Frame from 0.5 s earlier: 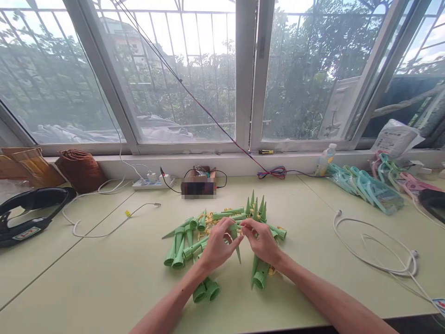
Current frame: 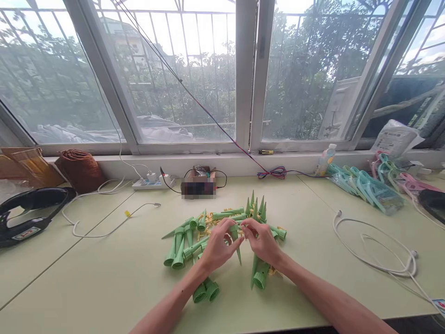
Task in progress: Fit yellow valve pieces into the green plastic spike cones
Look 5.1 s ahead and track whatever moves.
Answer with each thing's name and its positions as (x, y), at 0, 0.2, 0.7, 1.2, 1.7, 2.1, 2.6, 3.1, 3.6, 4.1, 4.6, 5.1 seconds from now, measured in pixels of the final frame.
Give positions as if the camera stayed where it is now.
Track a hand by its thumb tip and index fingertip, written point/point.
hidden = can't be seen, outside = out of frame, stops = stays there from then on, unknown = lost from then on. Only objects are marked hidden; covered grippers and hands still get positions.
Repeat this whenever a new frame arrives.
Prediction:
green plastic spike cone: (236, 239) (236, 239) (237, 241) (234, 233) (231, 232) (232, 232) (242, 225) (272, 213) (275, 200) (266, 204) stops
small yellow valve piece: (241, 228) (241, 228) (242, 228) hidden hidden hidden hidden hidden (275, 194) (266, 197) (263, 198) hidden
left hand: (242, 236)/(240, 231) (241, 237)/(240, 231) (240, 230)/(239, 232) (233, 220)/(231, 228) (233, 219)/(230, 228) (233, 218)/(230, 225) (240, 225)/(234, 231) (239, 225)/(236, 232) stops
right hand: (244, 228)/(241, 230) (243, 227)/(241, 230) (244, 225)/(242, 230) (244, 225)/(242, 224) (238, 241)/(237, 229) (238, 242)/(236, 232) (250, 222)/(248, 224) (273, 210)/(270, 216) (282, 202)/(279, 202) (275, 201)/(272, 201) (273, 201)/(269, 198) (271, 205)/(268, 204)

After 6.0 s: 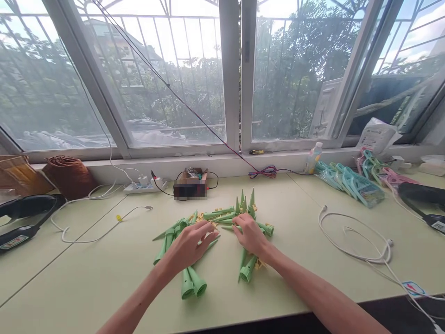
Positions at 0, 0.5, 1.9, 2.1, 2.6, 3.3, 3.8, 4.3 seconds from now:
green plastic spike cone: (248, 269) (248, 269) hidden (231, 251) (230, 251) (229, 248) (221, 223) (223, 220)
green plastic spike cone: (197, 283) (202, 281) hidden (217, 261) (210, 259) stops
green plastic spike cone: (187, 285) (193, 288) hidden (209, 268) (202, 269) stops
left hand: (215, 234)/(213, 241) (205, 289)/(204, 282) (234, 249)/(234, 251) (233, 236)/(230, 238) (226, 229)/(224, 238) (230, 251)/(223, 255) (223, 224)/(219, 232) (222, 218)/(225, 226)
right hand: (234, 226)/(230, 227) (232, 230)/(230, 232) (240, 221)/(238, 233) (242, 219)/(239, 230) (234, 226)/(239, 238) (238, 259)/(232, 239) (226, 232)/(225, 219) (230, 229)/(227, 227)

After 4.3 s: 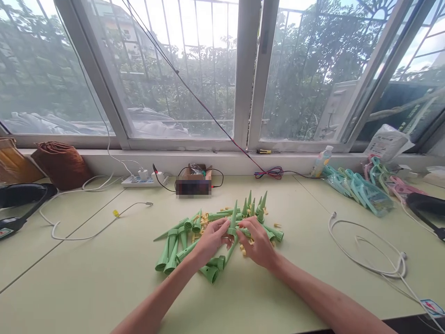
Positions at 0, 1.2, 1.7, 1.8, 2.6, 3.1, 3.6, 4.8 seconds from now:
green plastic spike cone: (233, 222) (230, 226) (235, 233) (239, 240) (239, 243) (241, 243) (247, 233) (234, 228)
left hand: (233, 220)/(235, 228) (233, 223)/(235, 232) (232, 238)/(235, 244) (235, 248)/(240, 251) (237, 251)/(241, 252) (238, 249)/(245, 245) (247, 242)/(252, 243) (237, 233)/(239, 240)
right hand: (240, 232)/(237, 229) (243, 234)/(243, 239) (239, 245)/(246, 247) (240, 244)/(246, 246) (239, 240)/(240, 242) (242, 242)/(240, 246) (247, 242)/(242, 244) (247, 233)/(244, 234)

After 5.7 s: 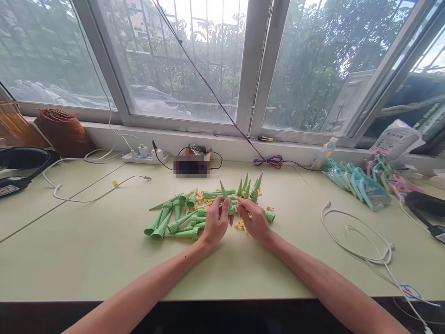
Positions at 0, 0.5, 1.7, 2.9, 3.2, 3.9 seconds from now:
green plastic spike cone: (225, 196) (226, 195) (231, 199) (231, 200) (233, 200) (229, 200)
right hand: (239, 206)/(233, 200) (242, 205)/(236, 205) (241, 207)/(237, 207) (240, 206)/(241, 214) (241, 205)/(244, 216) (236, 211)/(234, 205)

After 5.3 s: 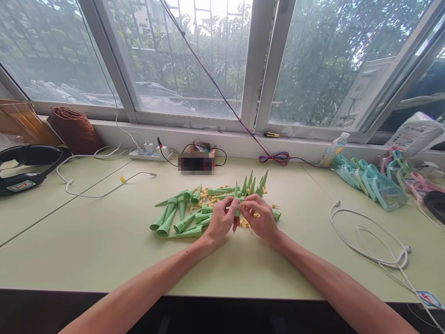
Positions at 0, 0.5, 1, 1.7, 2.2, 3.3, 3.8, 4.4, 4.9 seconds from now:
left hand: (240, 199)/(239, 208) (237, 198)/(238, 206) (240, 202)/(239, 209) (243, 206)/(244, 206) (244, 206)/(243, 209) (238, 199)/(236, 199) stops
right hand: (242, 208)/(239, 209) (243, 206)/(241, 206) (244, 206)/(245, 213) (243, 206)/(245, 215) (246, 204)/(248, 216) (242, 208)/(240, 202) (238, 211)/(235, 207) (240, 210)/(238, 211) (239, 212)/(241, 213)

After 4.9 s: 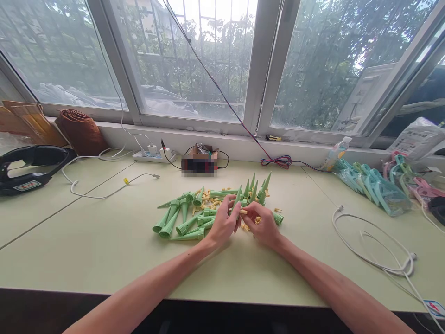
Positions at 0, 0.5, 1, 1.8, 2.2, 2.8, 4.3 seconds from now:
left hand: (243, 203)/(241, 203) (243, 203)/(241, 200) (243, 205)/(242, 202) (248, 205)/(240, 207) (246, 204)/(240, 207) (248, 203)/(239, 207) (242, 213)/(235, 209)

